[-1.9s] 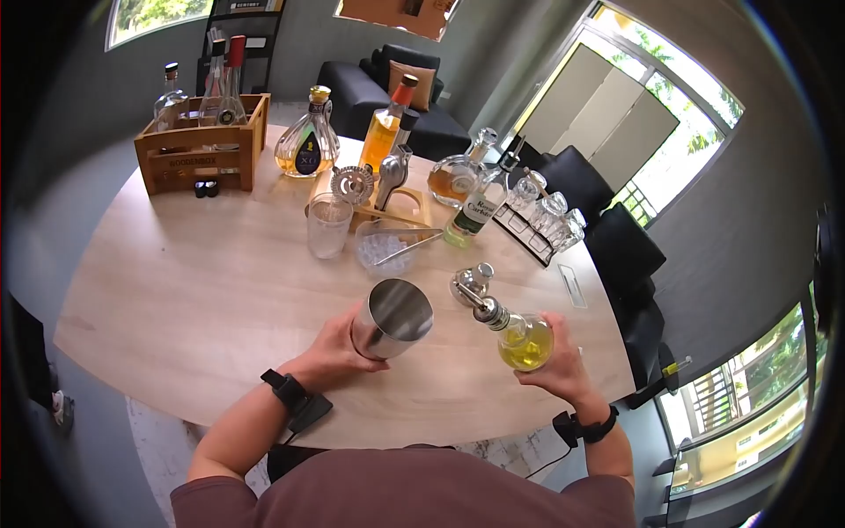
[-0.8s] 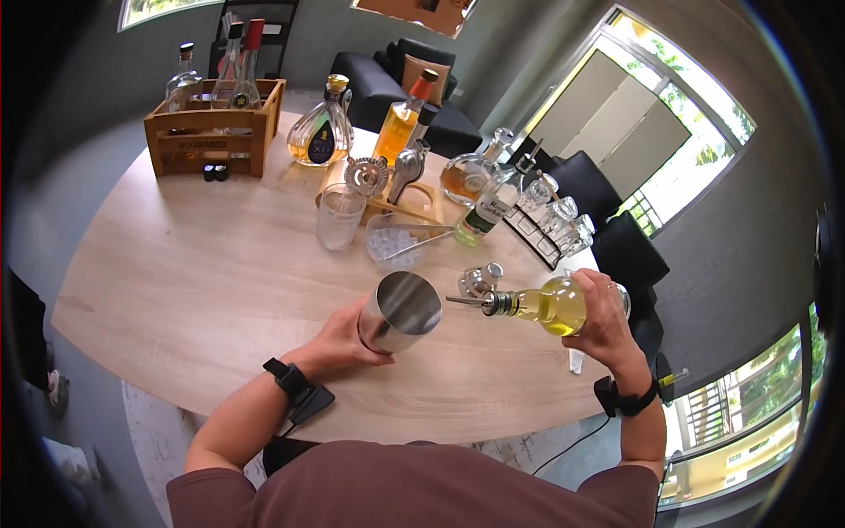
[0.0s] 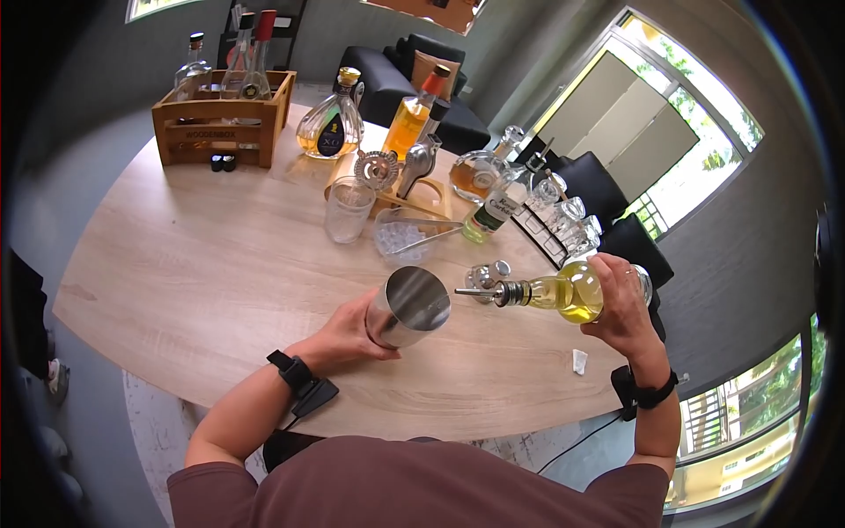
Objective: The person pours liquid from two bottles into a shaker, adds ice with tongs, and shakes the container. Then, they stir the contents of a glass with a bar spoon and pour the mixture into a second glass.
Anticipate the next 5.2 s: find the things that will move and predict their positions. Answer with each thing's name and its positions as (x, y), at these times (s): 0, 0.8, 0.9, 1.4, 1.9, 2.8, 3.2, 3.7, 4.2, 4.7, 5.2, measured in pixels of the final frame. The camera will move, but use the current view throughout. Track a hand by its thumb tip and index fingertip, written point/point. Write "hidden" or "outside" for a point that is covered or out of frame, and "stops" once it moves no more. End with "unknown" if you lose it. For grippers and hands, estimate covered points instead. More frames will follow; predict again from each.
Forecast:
steel shaker tin: (408, 308) (409, 307) (409, 306) (409, 307) (408, 307) (407, 306) (406, 308) (407, 308) (404, 308) (400, 309) (391, 309)
yellow liquor bottle with pour spout: (573, 292) (573, 292) (573, 292) (578, 291) (584, 292) (574, 305) (568, 304) (565, 304) (539, 313) (572, 253) (535, 233)
left hand: (399, 356)/(402, 300) (397, 358)/(402, 300) (397, 356)/(402, 301) (398, 357)/(402, 299) (397, 357)/(403, 298) (397, 359)/(403, 302) (396, 359)/(402, 300) (397, 359)/(404, 301) (397, 359)/(401, 313) (398, 359)/(408, 316) (404, 365)/(403, 308)
right hand: (587, 324)/(590, 262) (590, 311)/(586, 263) (590, 312)/(586, 263) (595, 311)/(591, 261) (601, 316)/(602, 264) (591, 330)/(592, 277) (583, 334)/(588, 277) (581, 330)/(585, 276) (548, 343)/(562, 288) (568, 254)/(591, 235) (530, 231)/(556, 225)

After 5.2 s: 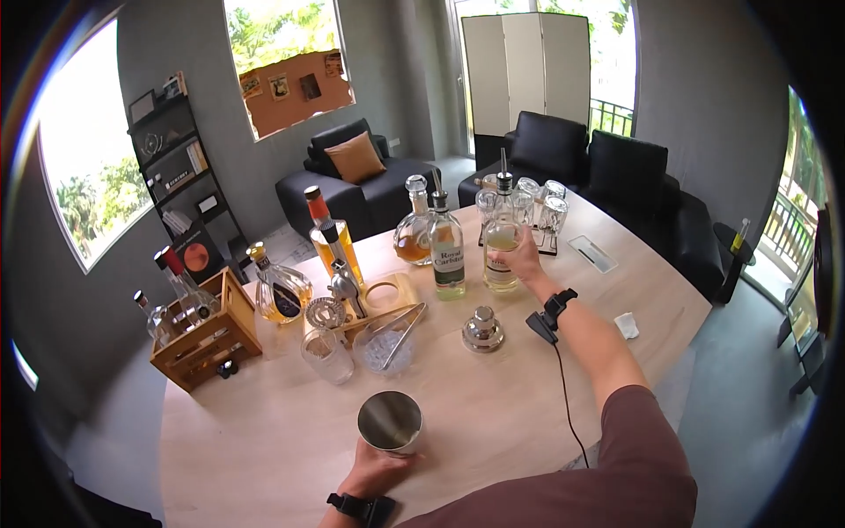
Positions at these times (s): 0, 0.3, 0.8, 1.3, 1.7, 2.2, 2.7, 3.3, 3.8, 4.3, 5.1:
green-labelled Royal Carlston bottle: (448, 253) (448, 253) (448, 253) (447, 251) (449, 254) (481, 234) (535, 348) (529, 348) (518, 331) (512, 320) (515, 322)
right hand: (491, 254)/(511, 228) (483, 260)/(508, 227) (495, 266)/(519, 231) (431, 261)/(460, 212) (430, 254)/(450, 230) (466, 228)/(471, 192) (523, 393)/(516, 323) (542, 372)/(503, 328) (538, 353)/(488, 315) (541, 340)/(481, 303) (548, 340)/(486, 300)

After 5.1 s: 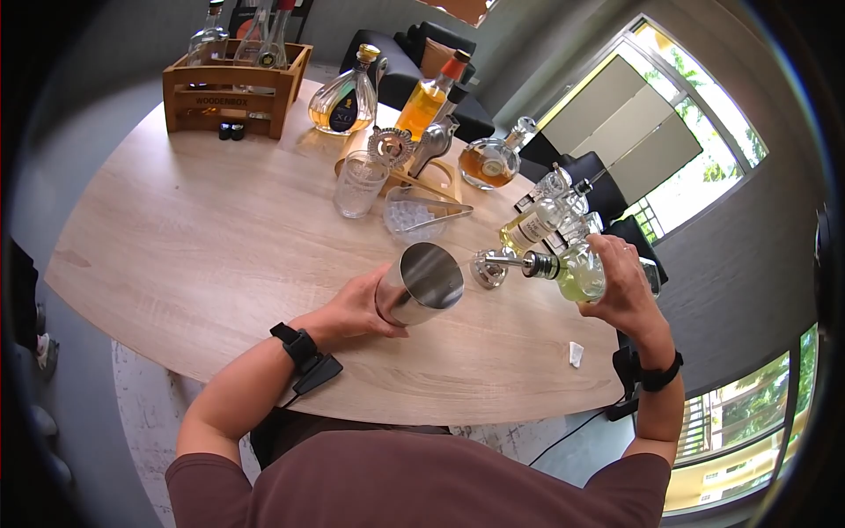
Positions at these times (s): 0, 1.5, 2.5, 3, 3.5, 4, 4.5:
steel shaker tin: (420, 284) (420, 284) (417, 289) (417, 288) (410, 284) (398, 281) (387, 279)
green-labelled Royal Carlston bottle: (586, 273) (576, 282) (520, 185) (505, 193) stops
left hand: (405, 334)/(415, 273) (405, 334)/(413, 274) (405, 339)/(411, 283) (412, 340)/(421, 290) (409, 339)/(421, 299) (405, 343)/(407, 296) (391, 334)/(394, 295)
right hand: (587, 304)/(589, 242) (575, 311)/(579, 251) (509, 174)/(532, 165) (501, 185)/(523, 175) (501, 264)/(525, 245) (487, 265)/(501, 257) (490, 267)/(503, 259)

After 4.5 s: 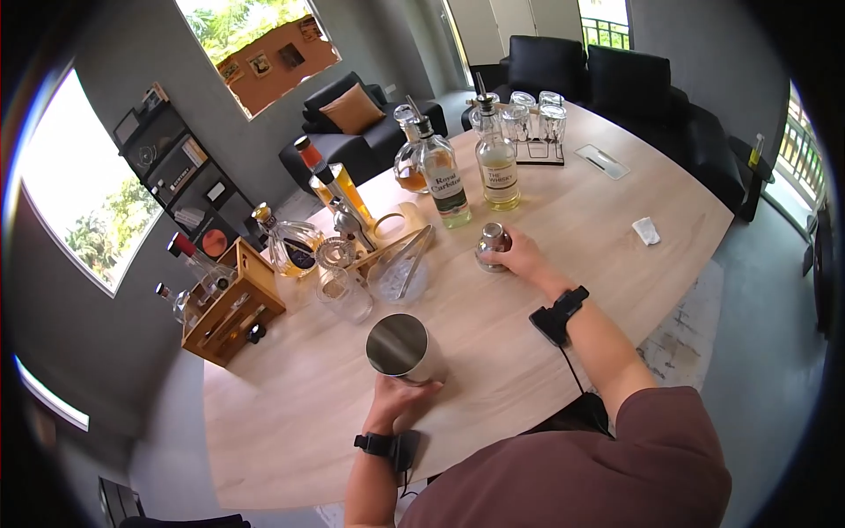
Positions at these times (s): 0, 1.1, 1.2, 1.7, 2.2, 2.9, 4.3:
domed steel shaker lid: (494, 247) (467, 253) stops
metal ice tongs: (412, 263) (398, 267) (399, 267) (413, 244) (403, 236) (413, 226) (408, 239)
right hand: (483, 255)/(493, 233) (392, 273)/(390, 248) (393, 272)/(391, 247) (405, 253)/(412, 234) (398, 249)/(397, 230) (414, 246)/(411, 211) (409, 268)/(399, 234)

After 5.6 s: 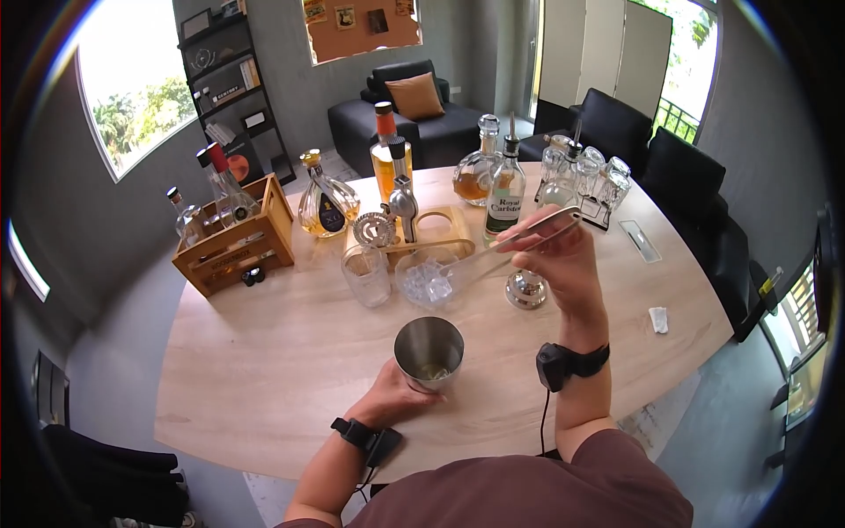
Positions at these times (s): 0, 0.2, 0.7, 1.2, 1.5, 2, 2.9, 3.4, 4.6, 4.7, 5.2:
domed steel shaker lid: (527, 288) (527, 288) (527, 288) (527, 288) (527, 288) (514, 291) (319, 391) (329, 387) (323, 377) stops
metal ice tongs: (508, 246) (503, 275) (459, 249) (448, 275) stops
ice cube: (440, 288) (440, 326) hidden hidden hidden hidden hidden hidden hidden hidden hidden
left hand: (446, 404)/(440, 355) (445, 401)/(443, 355) (442, 403)/(442, 357) (442, 404)/(444, 356) (442, 401)/(440, 350) (437, 400)/(435, 348) (436, 400)/(434, 344) stops
right hand: (506, 259)/(519, 228) (501, 297)/(509, 254) (456, 249)/(471, 225) (448, 278)/(460, 260) (466, 298)/(472, 284) (511, 299)/(533, 263) (433, 383)/(399, 308) (445, 390)/(400, 321) (416, 380)/(405, 313) (412, 374)/(407, 311) (413, 372)/(411, 312)

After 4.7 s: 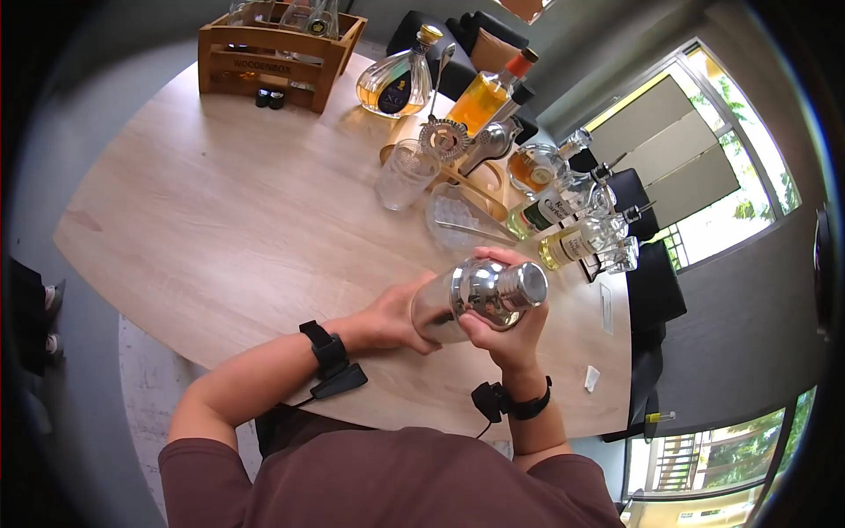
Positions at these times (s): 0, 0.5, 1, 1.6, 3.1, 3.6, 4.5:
steel shaker tin: (441, 308) (444, 305) (442, 310) (448, 308) (444, 292) (539, 341) (563, 367)
domed steel shaker lid: (500, 292) (500, 287) (498, 295) (506, 293) (518, 293) (548, 288) (577, 290)
left hand: (435, 352)/(453, 286) (435, 345)/(448, 282) (435, 352)/(456, 293) (450, 349)/(450, 289) (450, 349)/(469, 308) (459, 366)/(458, 307) (517, 382)/(517, 290)
right hand: (458, 317)/(492, 250) (460, 315)/(494, 253) (475, 341)/(485, 263) (465, 305)/(512, 260) (474, 330)/(553, 284) (612, 403)/(716, 367) (607, 400)/(721, 372)

